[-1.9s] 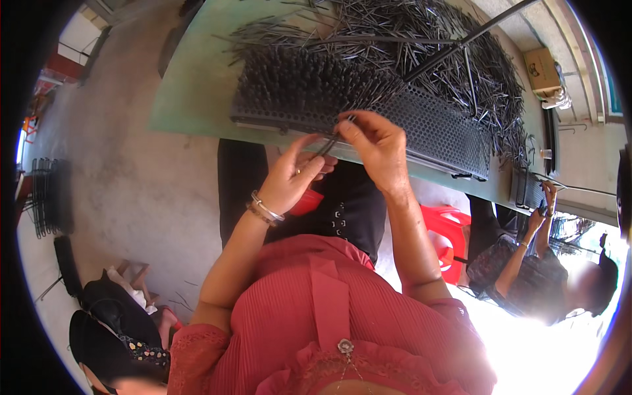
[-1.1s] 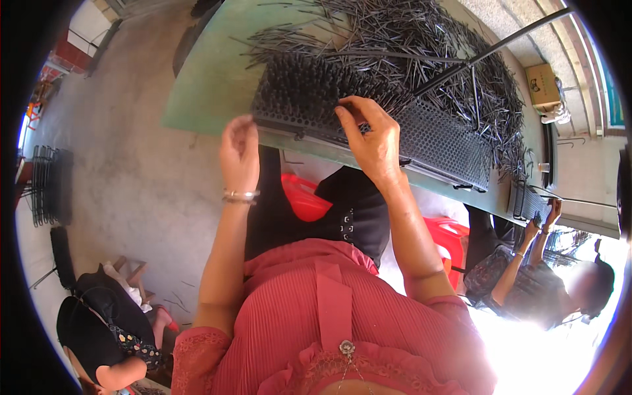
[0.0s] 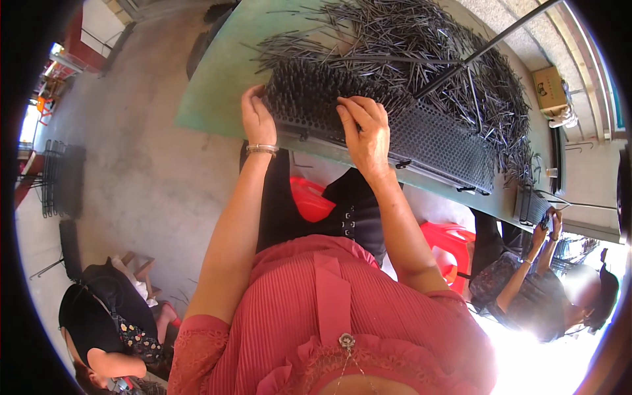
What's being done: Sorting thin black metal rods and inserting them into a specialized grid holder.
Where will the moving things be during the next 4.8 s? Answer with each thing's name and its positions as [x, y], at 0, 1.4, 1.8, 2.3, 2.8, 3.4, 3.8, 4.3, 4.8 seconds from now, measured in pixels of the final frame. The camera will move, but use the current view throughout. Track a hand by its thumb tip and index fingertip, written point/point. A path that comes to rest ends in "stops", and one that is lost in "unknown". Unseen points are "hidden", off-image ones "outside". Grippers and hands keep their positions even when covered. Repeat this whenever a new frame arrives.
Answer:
large bundle of thin black rods: hidden hidden hidden hidden [412, 42] [399, 40] [400, 33] [386, 39] [381, 45]
left hand: [254, 96]/[261, 87] [223, 35]/[222, 23] [392, 37]/[430, 26] [398, 54]/[433, 42] [396, 57]/[420, 42] [385, 53]/[394, 41] [383, 35]/[389, 25] [383, 62]/[375, 34] [371, 56]/[374, 39]
right hand: [341, 112]/[342, 103] [482, 178]/[475, 178] [474, 182]/[471, 182] stops

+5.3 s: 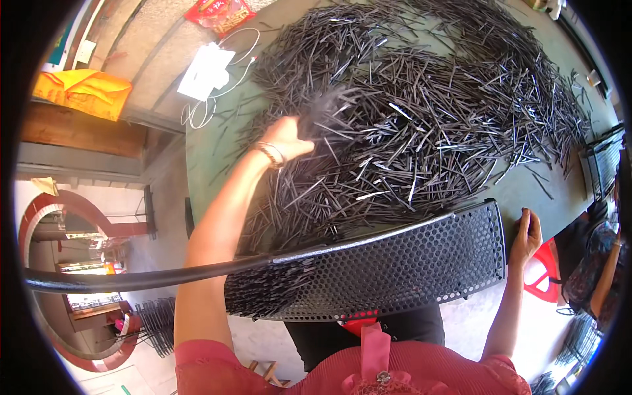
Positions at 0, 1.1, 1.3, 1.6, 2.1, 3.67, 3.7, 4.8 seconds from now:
large bundle of thin black rods: [318, 117] [239, 106] [225, 127] [242, 131] [229, 134] [235, 134] [229, 132] [180, 245]
left hand: [310, 145]/[306, 134] [252, 98]/[250, 94] [243, 123]/[237, 118] [259, 128]/[250, 125] [253, 131]/[246, 130] [251, 128]/[246, 130] [246, 125]/[243, 128] [198, 239]/[198, 227]
right hand: [527, 213]/[525, 210] [528, 213]/[525, 211] [529, 214]/[526, 211] [530, 214]/[527, 212] [531, 214]/[527, 212] [530, 212]/[527, 209] [530, 212]/[527, 208] [482, 286]/[488, 272]

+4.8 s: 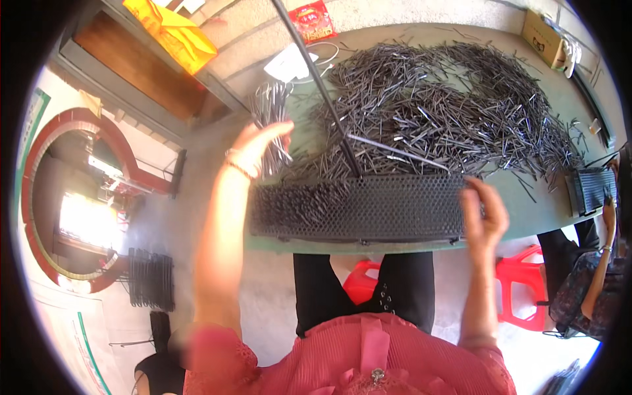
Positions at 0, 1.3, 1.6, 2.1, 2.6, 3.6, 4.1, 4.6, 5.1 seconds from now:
large bundle of thin black rods: [274, 128] [358, 252] [358, 255] [358, 249] [360, 248] [352, 252] [358, 235] [363, 254] [357, 256]
thin black rod: hidden hidden hidden hidden hidden hidden [381, 264] [391, 196] [360, 173]
left hand: [292, 125]/[291, 124] [367, 247]/[378, 245] [366, 250]/[376, 248] [365, 240]/[374, 239] [366, 237]/[374, 234] [358, 240]/[369, 236] [354, 216]/[364, 208] [373, 243]/[379, 244] [366, 250]/[371, 254]
right hand: [466, 196]/[468, 183] [359, 167]/[360, 160] [355, 173]/[357, 167] [353, 282]/[345, 253] [362, 305]/[353, 294] [371, 182]/[367, 173] [395, 264]/[385, 259] [412, 192]/[410, 189] [363, 170]/[371, 168]

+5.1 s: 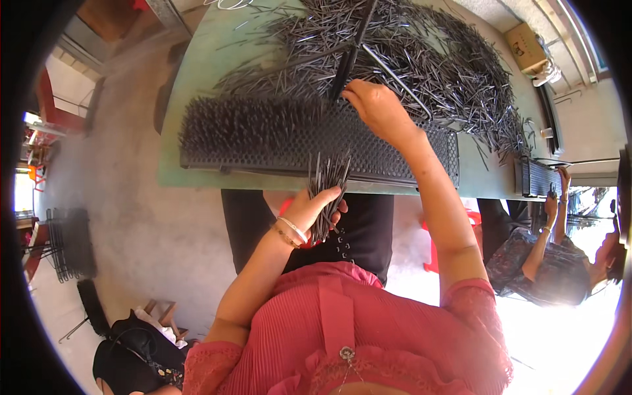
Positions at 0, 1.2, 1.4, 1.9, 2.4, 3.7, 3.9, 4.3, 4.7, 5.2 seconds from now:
thin black rod: hidden [344, 155] [348, 124] [345, 96] [346, 97] [332, 97] [344, 98] [332, 100] hidden hidden
right hand: [346, 96]/[355, 96] [351, 139]/[348, 144] [363, 105]/[362, 109] [354, 91]/[358, 88] [354, 93]/[357, 90] [337, 93]/[339, 86] [350, 97]/[356, 82] [338, 102]/[341, 90] [346, 115]/[350, 112] [354, 121]/[353, 123]

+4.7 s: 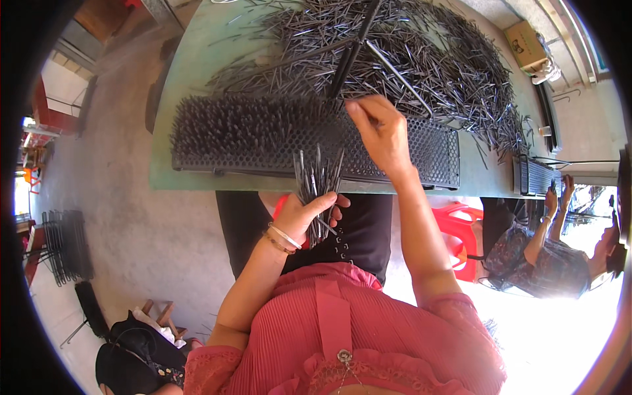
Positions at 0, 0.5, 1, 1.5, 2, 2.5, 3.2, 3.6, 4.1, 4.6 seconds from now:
large bundle of thin black rods: [317, 197] [319, 199] [318, 199] [320, 201] [320, 202] [317, 199] [331, 205] [333, 202] [332, 204] [334, 200]
thin black rod: hidden [347, 142] [339, 100] [337, 104] [331, 104] [324, 105] hidden hidden hidden hidden
thin black rod: hidden hidden hidden hidden hidden hidden hidden [377, 102] [365, 95] [355, 100]
left hand: [334, 196]/[340, 198] [335, 196]/[341, 194] [333, 196]/[338, 196] [336, 203]/[342, 198] [336, 203]/[342, 201] [334, 201]/[339, 201] [347, 217]/[348, 215] [347, 205]/[351, 203] [347, 200]/[353, 198] [350, 199]/[357, 194]
right hand: [347, 114]/[352, 111] [357, 121]/[355, 123] [344, 91]/[345, 85] [343, 101]/[343, 94] [336, 103]/[339, 92] [332, 108]/[331, 97] [332, 164]/[328, 166] [380, 97]/[377, 94] [372, 91]/[375, 84] [361, 98]/[364, 91]

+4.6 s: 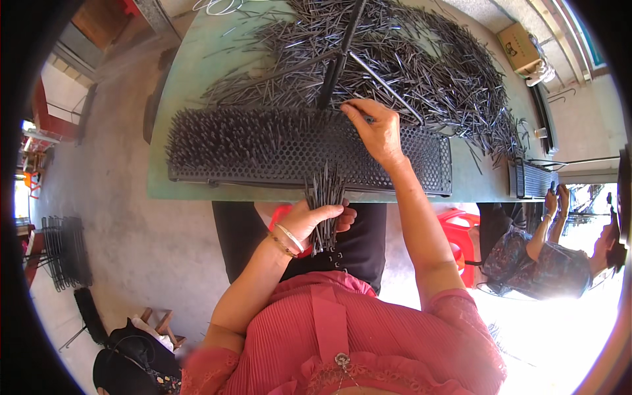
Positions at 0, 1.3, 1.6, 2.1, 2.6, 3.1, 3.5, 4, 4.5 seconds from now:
thin black rod: hidden [345, 163] [349, 147] [347, 108] [329, 113] hidden hidden hidden hidden
thin black rod: hidden hidden hidden hidden hidden hidden [349, 183] [342, 112] [341, 112]
right hand: [348, 108]/[351, 102] [352, 143]/[349, 144] [357, 121]/[354, 127] [351, 101]/[354, 97] [336, 114]/[337, 102] [345, 114]/[344, 101] [351, 162]/[349, 165] [349, 101]/[348, 95] [348, 105]/[347, 97]

